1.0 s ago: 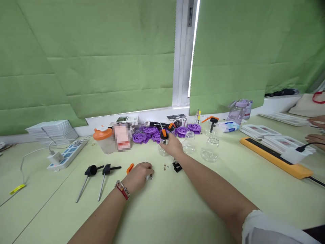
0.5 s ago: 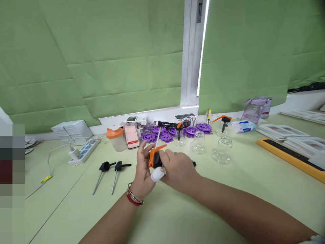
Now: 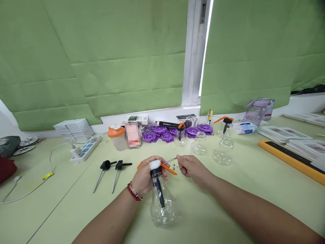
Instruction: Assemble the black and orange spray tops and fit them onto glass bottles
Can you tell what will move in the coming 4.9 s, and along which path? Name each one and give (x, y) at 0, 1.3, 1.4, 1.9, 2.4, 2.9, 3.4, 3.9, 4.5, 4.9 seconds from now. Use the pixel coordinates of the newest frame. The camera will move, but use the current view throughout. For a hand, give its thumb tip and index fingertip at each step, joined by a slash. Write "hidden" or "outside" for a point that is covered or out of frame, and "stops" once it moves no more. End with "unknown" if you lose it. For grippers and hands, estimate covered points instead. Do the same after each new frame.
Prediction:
clear bottle with black and orange spray top: (161, 198) (156, 190) (156, 190) (156, 190) (155, 190) (154, 182) stops
left hand: (161, 161)/(164, 162) (160, 160)/(165, 162) (159, 160)/(164, 161) (160, 160)/(165, 162) (159, 159)/(164, 162) (152, 155)/(157, 155) stops
right hand: (178, 153)/(181, 167) (178, 154)/(180, 163) (177, 156)/(180, 162) (178, 157)/(180, 163) (178, 159)/(179, 158) (176, 172)/(177, 176) (175, 169)/(173, 168) (172, 168)/(171, 170) (175, 163)/(173, 164) (175, 161)/(171, 162)

